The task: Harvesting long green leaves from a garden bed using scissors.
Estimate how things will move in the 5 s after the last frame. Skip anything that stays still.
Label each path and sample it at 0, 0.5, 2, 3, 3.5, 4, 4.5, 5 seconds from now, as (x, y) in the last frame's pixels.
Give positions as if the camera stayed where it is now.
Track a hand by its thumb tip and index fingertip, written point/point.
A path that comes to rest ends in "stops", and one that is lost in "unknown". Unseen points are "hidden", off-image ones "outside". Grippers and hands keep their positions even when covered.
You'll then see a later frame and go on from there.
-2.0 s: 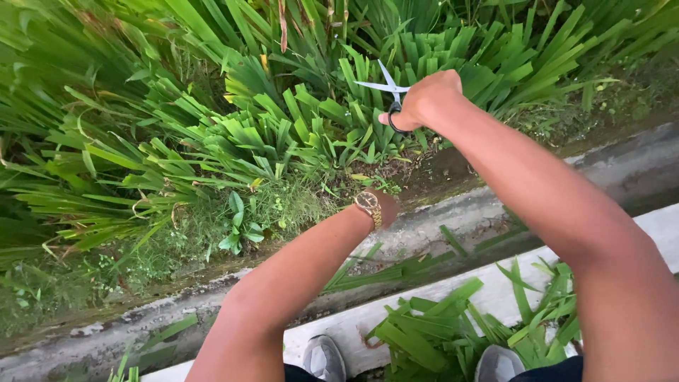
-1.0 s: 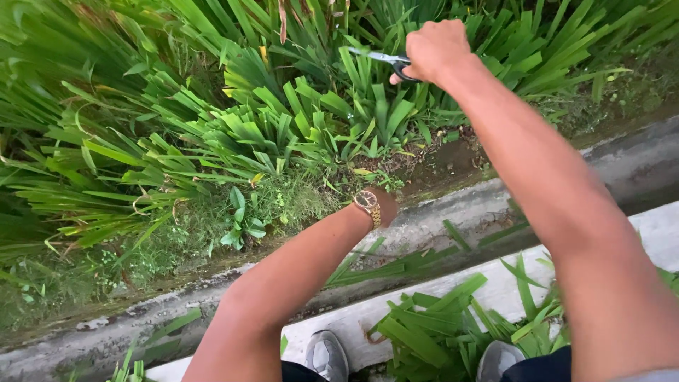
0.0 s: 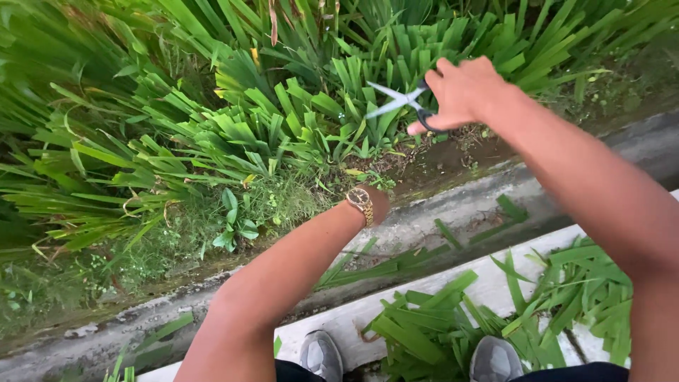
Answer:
black-handled scissors: (407, 100) (391, 109) (317, 136) (304, 114) (300, 118) (277, 116) (306, 69) (295, 85)
left hand: (374, 215)/(374, 210) (384, 223)/(386, 218) (389, 218)/(389, 215) (377, 223)/(378, 217) (364, 231)/(362, 225) (363, 224)/(363, 220) (357, 223)/(356, 221) (346, 230)/(347, 227)
right hand: (413, 136)/(440, 83) (399, 131)/(425, 109) (333, 158)/(347, 119) (315, 146)/(340, 113) (306, 146)/(337, 118) (285, 142)/(317, 113) (313, 100)/(348, 73) (303, 110)/(328, 89)

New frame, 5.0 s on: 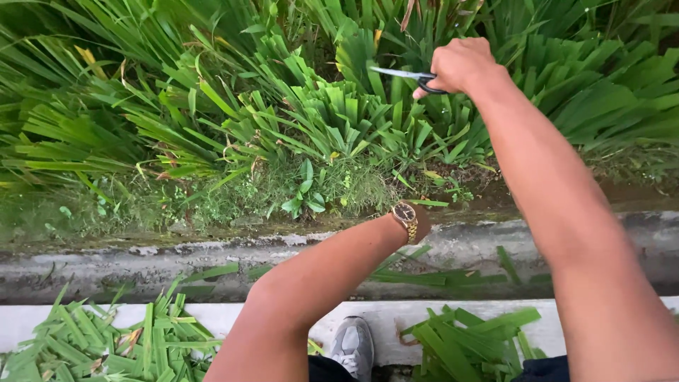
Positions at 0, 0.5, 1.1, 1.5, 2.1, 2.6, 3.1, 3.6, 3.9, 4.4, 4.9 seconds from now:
black-handled scissors: (416, 75) (387, 75) (374, 70) (368, 79) (278, 96) (254, 95) (329, 102) (373, 83) (346, 96) (391, 104) (414, 111)
left hand: (414, 233)/(414, 230) (408, 232)/(407, 230) (389, 234)/(389, 230) (391, 203)/(386, 202) (291, 174)/(287, 171) (282, 181)/(281, 177) (318, 167)/(317, 165) (320, 172)/(319, 169) (337, 169)/(336, 165) (383, 165)/(382, 161) (392, 166)/(393, 163)
right hand: (416, 103)/(447, 87) (387, 108)/(423, 84) (374, 102)/(414, 85) (368, 111)/(401, 91) (282, 124)/(314, 97) (259, 116)/(283, 98) (332, 128)/(371, 119) (379, 111)/(406, 104) (353, 125)/(374, 98) (393, 119)/(419, 97) (432, 116)/(441, 103)

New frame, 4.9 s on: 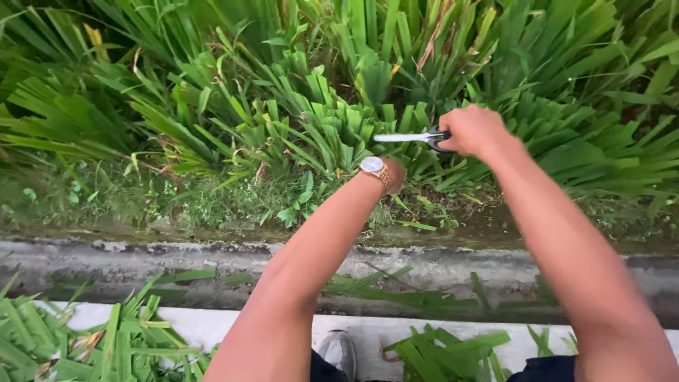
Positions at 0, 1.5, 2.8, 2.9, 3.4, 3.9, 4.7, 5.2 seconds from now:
black-handled scissors: (422, 137) (366, 84) (351, 113) (351, 114) (365, 109) (362, 115) (356, 114) (356, 108)
left hand: (390, 185)/(390, 183) (371, 110)/(362, 113) (346, 120)/(334, 116) (344, 122)/(337, 123) (349, 116)/(344, 113) (349, 122)/(340, 113) (342, 115)/(337, 106) (351, 106)/(343, 100)
right hand: (439, 144)/(448, 133) (366, 113)/(371, 104) (361, 127)/(375, 114) (363, 128)/(372, 117) (363, 127)/(375, 115) (362, 130)/(375, 118) (362, 127)/(378, 117) (367, 118)/(381, 112)

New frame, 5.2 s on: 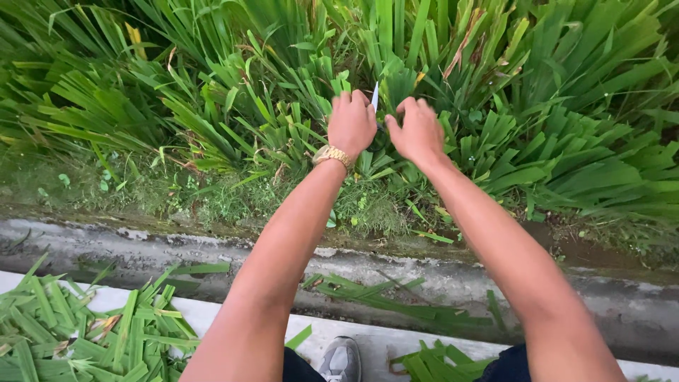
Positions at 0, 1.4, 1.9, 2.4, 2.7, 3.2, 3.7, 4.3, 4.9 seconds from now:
black-handled scissors: (373, 110) (373, 110) (373, 110) (387, 105) (466, 94) (546, 94) (538, 57) (563, 91) (569, 76)
left hand: (371, 108)/(363, 102) (480, 79)/(472, 81) (380, 95)/(356, 89) (376, 107)/(360, 109) (442, 103)/(433, 107) (478, 135)/(468, 134) (490, 134)/(486, 134) (495, 144)/(502, 141) (489, 142)/(496, 137)
right hand: (387, 122)/(401, 116) (500, 43)/(489, 47) (398, 101)/(400, 114) (385, 133)/(386, 127) (445, 123)/(447, 121) (501, 124)/(557, 108) (487, 94)/(536, 79) (512, 120)/(557, 119) (520, 105)/(549, 113)

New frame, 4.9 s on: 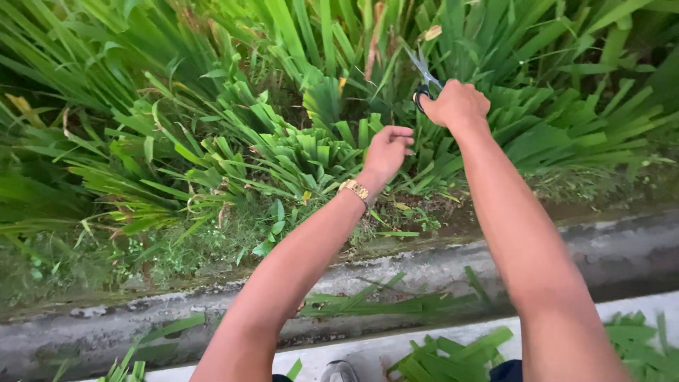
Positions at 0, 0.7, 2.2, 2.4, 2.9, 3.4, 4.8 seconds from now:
black-handled scissors: (428, 77) (392, 106) (492, 86) (474, 83) (311, 127) (254, 142) (248, 140)
left hand: (404, 139)/(410, 133) (424, 170)/(431, 170) (435, 170)/(440, 170) (428, 167)/(435, 167) (392, 193)/(385, 194) (309, 205)/(301, 209) (290, 140)/(283, 145)
right hand: (421, 99)/(449, 100) (386, 121)/(406, 122) (476, 102)/(506, 100) (467, 98)/(490, 92) (319, 131)/(342, 137) (292, 144)/(304, 137) (292, 135)/(304, 124)

